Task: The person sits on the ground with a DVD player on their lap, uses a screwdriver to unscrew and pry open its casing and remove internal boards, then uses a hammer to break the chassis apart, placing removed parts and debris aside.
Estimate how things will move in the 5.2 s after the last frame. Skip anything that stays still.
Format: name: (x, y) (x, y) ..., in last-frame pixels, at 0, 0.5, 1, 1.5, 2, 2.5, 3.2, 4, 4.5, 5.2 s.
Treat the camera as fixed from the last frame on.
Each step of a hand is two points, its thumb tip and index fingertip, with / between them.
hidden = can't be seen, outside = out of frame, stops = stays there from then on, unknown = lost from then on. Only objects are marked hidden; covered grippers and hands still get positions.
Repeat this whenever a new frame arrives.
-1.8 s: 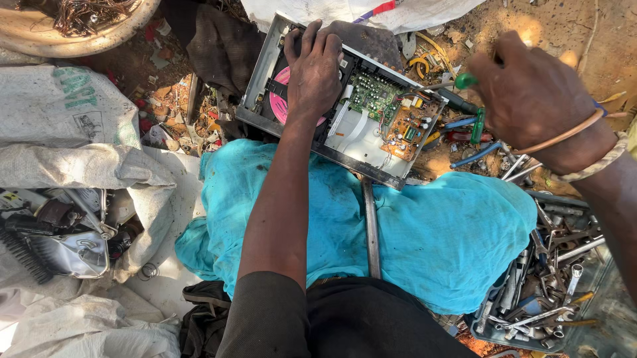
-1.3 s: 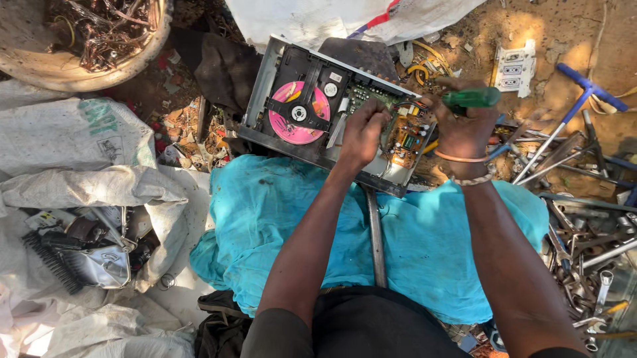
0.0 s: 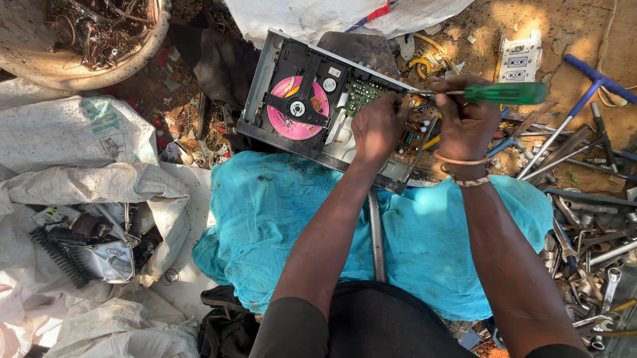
green-handled screwdriver: (478, 93) (461, 101) (438, 104) (433, 103) (432, 103) (429, 103) (428, 102) (445, 97) (442, 102) (433, 103)
left hand: (408, 104)/(399, 100) (395, 94)/(394, 102) (395, 88)/(387, 98) (391, 91)/(382, 96) (389, 91)/(382, 91) (388, 86)/(376, 83) (350, 97)/(346, 104) (139, 188)/(123, 183) (397, 159)/(381, 127) (392, 140)/(367, 126)
right hand: (435, 91)/(448, 80) (440, 99)/(442, 105) (412, 103)/(426, 105) (409, 101)/(425, 111) (408, 102)/(422, 112) (407, 102)/(420, 112) (403, 105)/(414, 110) (425, 104)/(431, 110) (427, 104)/(429, 119) (418, 102)/(420, 118)

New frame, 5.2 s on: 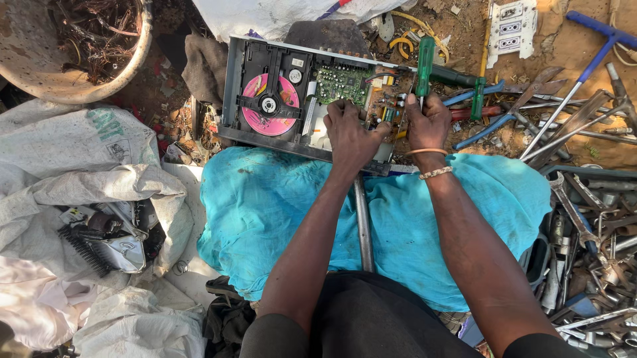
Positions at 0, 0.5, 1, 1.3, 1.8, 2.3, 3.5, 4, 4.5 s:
open DVD player: (315, 103) (313, 105) (314, 104) (312, 106) (315, 104) (314, 112) (322, 115) (330, 108) (335, 105)
green-handled screwdriver: (422, 84) (421, 84) (420, 82) (421, 82) (440, 31) (415, 62) (427, 55) (485, 59) (395, 88)
left hand: (385, 127)/(359, 115) (379, 148)/(358, 128) (363, 130)/(353, 118) (370, 122)/(362, 115) (400, 91)/(384, 55) (403, 127)/(392, 85) (368, 173)/(367, 155) (361, 129)/(336, 78) (364, 119)/(374, 95)
right hand: (405, 85)/(410, 101) (404, 83)/(406, 95) (403, 84)/(407, 91) (405, 81)/(408, 87) (420, 33)/(424, 31) (403, 79)/(409, 56) (411, 82)/(431, 51) (487, 57)/(485, 57) (381, 94)/(411, 63)

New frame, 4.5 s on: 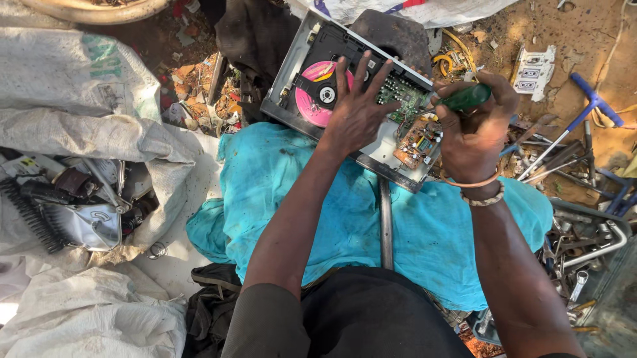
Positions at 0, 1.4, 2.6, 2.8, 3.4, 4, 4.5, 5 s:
open DVD player: (358, 102) (363, 101) (383, 90) (382, 93) (372, 96) (369, 100) stops
green-handled screwdriver: (453, 100) (452, 115) (473, 96) (479, 105) (459, 112) (444, 108) (433, 100) (430, 102)
left hand: (384, 123)/(401, 102) (386, 120)/(408, 115) (384, 146)/(393, 137) (390, 138)/(407, 125) (391, 147)/(399, 124) (421, 117)/(435, 107) (418, 114)/(425, 99) (409, 114)/(420, 102)
right hand: (435, 103)/(478, 81) (434, 118)/(482, 100) (497, 90)/(514, 105) (485, 108)/(499, 121) (468, 126)/(472, 110) (445, 125)/(475, 122) (442, 108)/(481, 97) (451, 119)/(431, 100)

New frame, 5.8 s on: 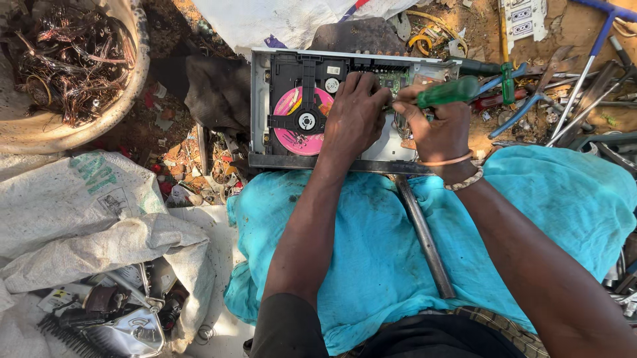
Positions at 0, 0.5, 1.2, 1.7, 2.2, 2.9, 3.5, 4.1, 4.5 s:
open DVD player: (352, 112) (344, 118) (350, 120) (350, 123) (351, 124) (350, 125) (354, 120) (364, 115) (359, 111)
green-handled screwdriver: (428, 97) (516, 161) (476, 141) (412, 68) (393, 53) (376, 50) (387, 51) (394, 55) (389, 50)
left hand: (381, 114)/(384, 103) (377, 115)/(376, 107) (287, 79)/(286, 73) (360, 88)/(366, 70) (359, 85)/(363, 71) (358, 93)/(374, 70) (369, 90)/(375, 71) (382, 78)/(379, 65) (381, 74)/(382, 57)
right hand: (395, 103)/(402, 96) (464, 147)/(473, 146) (472, 139)/(517, 115) (390, 76)/(429, 50) (372, 69)/(409, 35) outside/(391, 36) (437, 3)/(404, 41) (411, 65)/(412, 30) (410, 70)/(387, 43)

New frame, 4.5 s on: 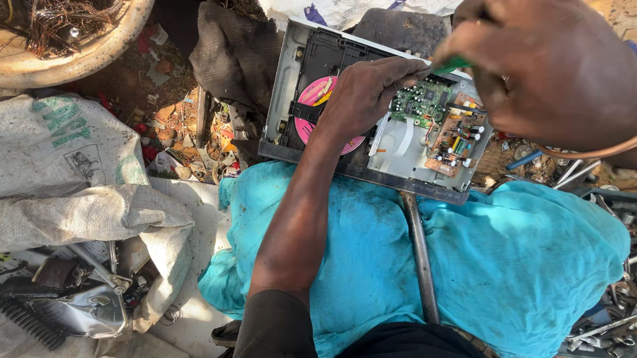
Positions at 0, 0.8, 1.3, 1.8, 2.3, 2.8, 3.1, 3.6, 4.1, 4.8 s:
open DVD player: (376, 109) (378, 108) (379, 111) (380, 114) (380, 114) (376, 107) (376, 107) (369, 109) (362, 110) (356, 112)
green-handled screwdriver: (448, 64) (462, 51) (501, 50) (550, 87) (497, 154) (505, 170) (506, 166) (487, 168) (470, 174) (458, 176)
left hand: (418, 80)/(424, 61) (381, 29)/(372, 28) (390, 39)/(381, 41) (377, 34)/(369, 35) (305, 36)/(321, 24) (27, 246)/(32, 245) (154, 190)/(145, 185) (364, 131)/(360, 105) (346, 113)/(359, 73) (338, 109)/(350, 92)
right hand: (463, 92)/(450, 56) (423, 72)/(443, 43) (454, 59)/(461, 51) (512, 96)/(520, 97) (472, 157)/(477, 157) (483, 173)/(487, 169) (487, 169)/(483, 167) (486, 169)/(470, 173) (468, 179)/(450, 179) (456, 182)/(438, 184)

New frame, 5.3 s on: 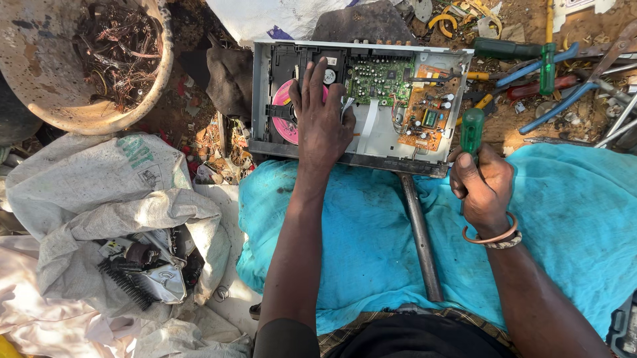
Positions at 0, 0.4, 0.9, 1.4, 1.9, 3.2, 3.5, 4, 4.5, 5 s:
open DVD player: (359, 106) (362, 107) (364, 109) (372, 95) (363, 122) stops
green-handled screwdriver: (470, 145) (468, 146) (539, 92) (534, 64) (521, 98) (417, 70) (412, 66) (443, 39) (436, 34) (424, 45)
left hand: (344, 111)/(341, 97) (347, 120)/(344, 110) (346, 104)/(344, 94) (251, 85)/(268, 80) (235, 99)/(256, 94) (362, 122)/(371, 95) (360, 119)/(373, 95) (357, 110)/(376, 91) (356, 113)/(374, 93) (387, 127)/(364, 89)
right hand: (464, 153)/(452, 160) (461, 151)/(453, 156) (498, 93)/(526, 99) (501, 79)/(525, 68) (514, 119)/(532, 102) (432, 73)/(434, 52) (429, 72)/(431, 51) (440, 42)/(451, 44) (441, 39)/(438, 25) (416, 32)/(417, 13)

